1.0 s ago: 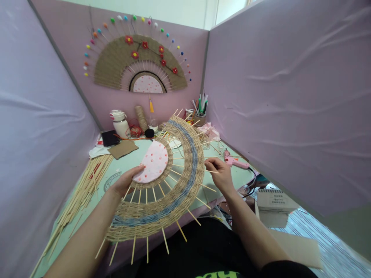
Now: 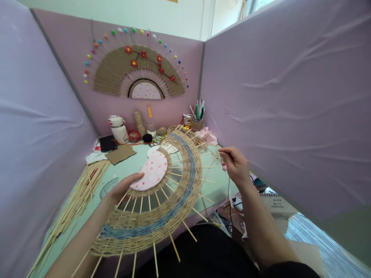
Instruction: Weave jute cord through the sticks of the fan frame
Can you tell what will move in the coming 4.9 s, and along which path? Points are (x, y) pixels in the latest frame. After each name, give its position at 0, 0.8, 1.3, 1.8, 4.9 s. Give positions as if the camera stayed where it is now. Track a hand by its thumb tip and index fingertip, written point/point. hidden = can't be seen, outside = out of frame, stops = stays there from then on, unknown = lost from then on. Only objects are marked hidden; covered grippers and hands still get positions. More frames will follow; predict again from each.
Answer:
woven fan frame with blue stripe: hidden (162, 194) (163, 198) (165, 202) hidden
jute cord strand: (219, 153) (201, 151) (211, 140) (213, 148) (211, 150)
right hand: (221, 153)/(218, 153) (202, 152)/(200, 153) (211, 141)/(210, 142) (214, 148)/(212, 147) (211, 147)/(207, 151)

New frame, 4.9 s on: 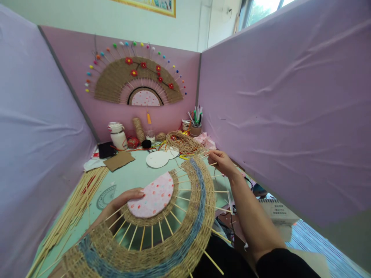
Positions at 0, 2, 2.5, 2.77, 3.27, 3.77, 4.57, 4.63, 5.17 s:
woven fan frame with blue stripe: hidden (165, 215) (158, 204) (155, 199) (141, 193) (142, 191) (142, 187) (141, 187) (141, 184)
jute cord strand: (210, 156) (215, 159) (199, 150) (191, 146) (178, 150) (178, 149) (177, 152) stops
right hand: (209, 153)/(205, 156) (215, 159)/(214, 160) unknown

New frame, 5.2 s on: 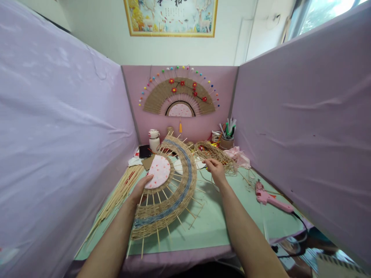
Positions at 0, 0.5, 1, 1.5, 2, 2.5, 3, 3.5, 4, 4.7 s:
woven fan frame with blue stripe: (169, 186) (169, 184) (167, 183) (166, 177) (164, 173) (171, 168) (172, 169) (169, 166) (166, 162) (176, 152)
left hand: (155, 176)/(158, 174) (153, 176)/(158, 173) (152, 175)/(157, 171) (150, 172)/(152, 168) (149, 171)/(152, 168) (157, 175)/(160, 170) (161, 182)/(164, 172) (160, 179)/(160, 168) (158, 177)/(157, 166) (168, 167)/(168, 157)
right hand: (205, 160)/(204, 163) (203, 162)/(202, 159) (200, 166)/(197, 163) (201, 162)/(199, 163) (196, 160)/(195, 161) (200, 159)/(198, 158) (198, 164)/(196, 162) (201, 163)/(199, 163) (201, 163)/(198, 163) (211, 157)/(204, 158)

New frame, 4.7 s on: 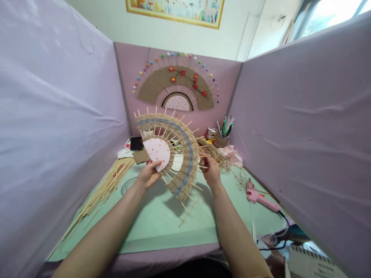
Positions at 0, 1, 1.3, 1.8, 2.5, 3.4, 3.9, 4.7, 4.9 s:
woven fan frame with blue stripe: (171, 147) (160, 149) (158, 146) (155, 145) (161, 150) (155, 151) (154, 152) (150, 153) (147, 155)
jute cord strand: (202, 158) (200, 160) (201, 159) (198, 161) (187, 159) (214, 116) (182, 176) stops
small ball of jute twine: hidden hidden hidden hidden hidden (191, 153) (191, 157) (215, 148) (225, 151)
left hand: (162, 162)/(162, 151) (153, 163)/(154, 153) (152, 162)/(150, 152) (151, 162)/(149, 151) (150, 163)/(153, 154) (145, 161)/(151, 154) (144, 161)/(151, 155) (139, 160)/(145, 152) (134, 160)/(141, 151)
right hand: (208, 155)/(200, 154) (201, 158)/(199, 158) (202, 158)/(200, 157) (200, 161)/(197, 160) (181, 160)/(183, 162) (210, 88)/(202, 93) (214, 145)/(204, 137) (217, 141)/(219, 140) (226, 140)/(228, 140)

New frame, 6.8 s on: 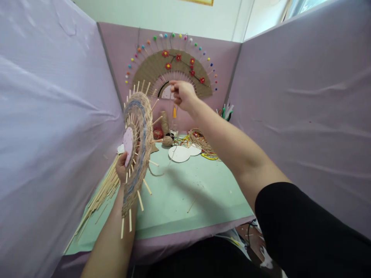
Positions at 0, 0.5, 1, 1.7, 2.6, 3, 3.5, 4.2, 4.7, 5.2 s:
woven fan frame with blue stripe: hidden (139, 146) (145, 148) (150, 133) (150, 135) (151, 136) (167, 135) (164, 135) (160, 133) (158, 131)
jute cord strand: (173, 116) hidden hidden (188, 155) (194, 164) (199, 170) (214, 164) (206, 170) (208, 175) (202, 176)

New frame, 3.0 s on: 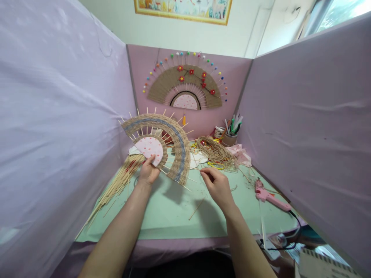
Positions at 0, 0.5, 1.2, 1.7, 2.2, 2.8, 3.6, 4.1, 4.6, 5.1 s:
woven fan frame with blue stripe: (161, 141) (176, 141) (173, 140) (169, 138) (167, 137) (176, 142) (175, 143) (178, 146) (175, 145) (178, 150)
jute cord strand: (201, 171) (208, 169) (205, 173) (207, 178) (202, 179) (207, 177) (210, 178) (205, 178) (209, 177) (206, 177)
left hand: (156, 155)/(156, 146) (165, 149)/(169, 146) (172, 157)/(169, 147) (174, 156)/(168, 146) (172, 155)/(166, 146) (173, 158)/(173, 148) (171, 158)/(171, 148) (171, 158)/(174, 150) (166, 156)/(170, 151) (166, 157)/(173, 152)
right hand: (202, 172)/(199, 173) (215, 170)/(205, 167) (212, 175)/(204, 171) (208, 179)/(207, 176) (205, 181)/(200, 179) (209, 178)/(206, 181) (211, 176)/(210, 181) (206, 177)/(206, 183) (212, 177)/(212, 181) (208, 175)/(206, 180)

